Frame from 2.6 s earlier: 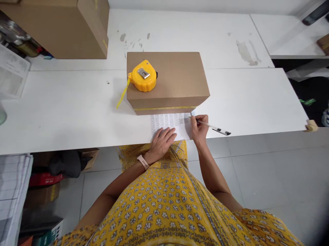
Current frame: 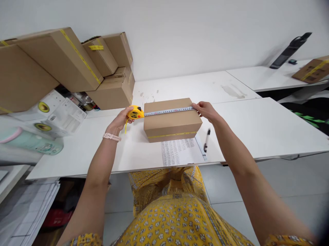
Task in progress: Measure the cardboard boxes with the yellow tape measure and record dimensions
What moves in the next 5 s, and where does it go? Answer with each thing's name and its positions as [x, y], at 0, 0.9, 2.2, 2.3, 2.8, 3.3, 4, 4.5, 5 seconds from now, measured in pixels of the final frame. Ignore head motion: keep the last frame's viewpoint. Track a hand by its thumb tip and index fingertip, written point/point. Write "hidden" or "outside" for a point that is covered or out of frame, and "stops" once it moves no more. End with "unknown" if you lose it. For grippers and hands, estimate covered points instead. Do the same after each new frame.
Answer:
yellow tape measure: [136, 113] [135, 114] [181, 141] [179, 140] [144, 142] [148, 132] [178, 151] [178, 151] [178, 171]
cardboard box with yellow tape: [172, 119] [172, 119] [172, 119] [172, 119] [173, 118] [172, 111] [171, 111] [170, 111] [169, 120]
left hand: [135, 108]/[137, 111] [134, 110]/[137, 112] [187, 133]/[185, 134] [184, 135]/[182, 134] [147, 140]/[141, 134] [156, 135]/[148, 123] [184, 155]/[178, 143] [183, 157]/[177, 143] [183, 182]/[177, 160]
right hand: [190, 104]/[196, 110] [191, 105]/[198, 112] [168, 98]/[175, 101] [170, 91]/[176, 97] [202, 112]/[195, 109] [188, 92]/[185, 95] [183, 98]/[173, 93] [183, 98]/[174, 93] [177, 111]/[181, 101]

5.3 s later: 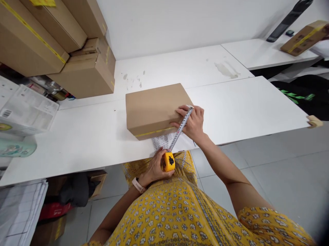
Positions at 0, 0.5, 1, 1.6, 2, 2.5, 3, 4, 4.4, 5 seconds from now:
yellow tape measure: [169, 161] [169, 162] [168, 164] [142, 108] [140, 104] stops
black and white pen: [200, 133] [200, 133] [200, 133] [200, 123] [216, 130] [201, 138] [189, 130] stops
cardboard box with yellow tape: [159, 111] [158, 103] stops
left hand: [172, 171]/[168, 152] [172, 171]/[169, 151] [173, 174]/[165, 153] [150, 117]/[141, 98] [167, 137]/[168, 128] [181, 152]/[183, 144] stops
right hand: [170, 121]/[175, 109] [214, 105]/[202, 96] [181, 144]/[179, 142] [199, 125]/[200, 119] [215, 134]/[213, 126] [212, 134]/[197, 138] [180, 132]/[181, 133] [180, 134]/[184, 137] stops

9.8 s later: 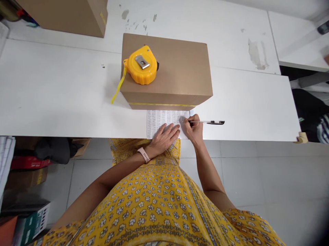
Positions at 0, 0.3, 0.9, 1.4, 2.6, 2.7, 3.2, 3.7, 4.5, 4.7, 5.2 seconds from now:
yellow tape measure: [142, 65] [142, 65] [142, 65] [142, 65] [152, 94] [149, 89] [85, 53] [99, 54] [95, 59] stops
black and white pen: [206, 122] [206, 122] [214, 126] [217, 130] stops
left hand: [174, 139]/[180, 132] [174, 139]/[180, 132] [174, 139]/[180, 132] [172, 130]/[174, 122] [161, 91]/[154, 76] [153, 83]/[145, 66] [73, 35]/[74, 41] [90, 37]/[95, 45] [81, 39]/[89, 50] [81, 39]/[90, 51] [84, 41]/[91, 50]
right hand: [184, 119]/[189, 124] [184, 119]/[189, 123] [191, 117]/[193, 122] [212, 117]/[208, 106] [182, 90]/[176, 109] [189, 77]/[186, 98] [217, 59]/[216, 76] [202, 59]/[200, 76] [200, 59]/[199, 75] [200, 59]/[200, 75] [201, 61]/[206, 74]

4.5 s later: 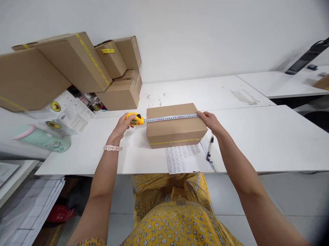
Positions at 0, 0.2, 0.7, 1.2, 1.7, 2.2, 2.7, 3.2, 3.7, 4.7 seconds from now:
yellow tape measure: [135, 120] [136, 120] [136, 119] [179, 168] [190, 153] [189, 156] [147, 160] [137, 127] [173, 156] [178, 154]
cardboard box with yellow tape: [176, 125] [176, 125] [176, 125] [176, 125] [176, 125] [176, 125] [176, 125] [174, 121] [172, 113] [172, 113]
left hand: [135, 115]/[136, 118] [136, 115]/[136, 118] [137, 115]/[137, 117] [183, 167]/[183, 158] [195, 146]/[195, 146] [195, 146]/[194, 147] [158, 161]/[148, 148] [143, 124]/[139, 121] [180, 156]/[176, 148] [187, 157]/[180, 148]
right hand: [196, 111]/[199, 119] [196, 111]/[200, 119] [197, 112]/[203, 118] [181, 99]/[184, 105] [179, 104]/[180, 108] [185, 104]/[181, 110] [212, 103]/[206, 106] [192, 104]/[192, 105] [188, 94]/[182, 96] [181, 100]/[172, 95]

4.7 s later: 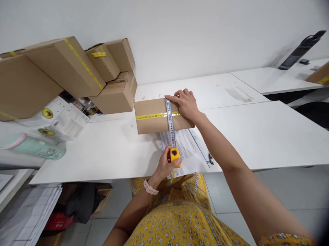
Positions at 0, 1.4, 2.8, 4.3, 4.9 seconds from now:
yellow tape measure: [175, 156] [171, 163] [177, 181] [150, 120] [150, 120]
black and white pen: [210, 156] [210, 156] [210, 156] [203, 144] [200, 148]
cardboard box with yellow tape: [164, 115] [163, 118] [164, 123] stops
left hand: [181, 159]/[175, 150] [178, 171]/[172, 156] [184, 194]/[173, 161] [191, 173]/[199, 165] [193, 173]/[198, 164]
right hand: [174, 102]/[165, 96] [173, 105]/[170, 94] [211, 158]/[209, 160] [196, 152]/[196, 156] [194, 152]/[200, 156]

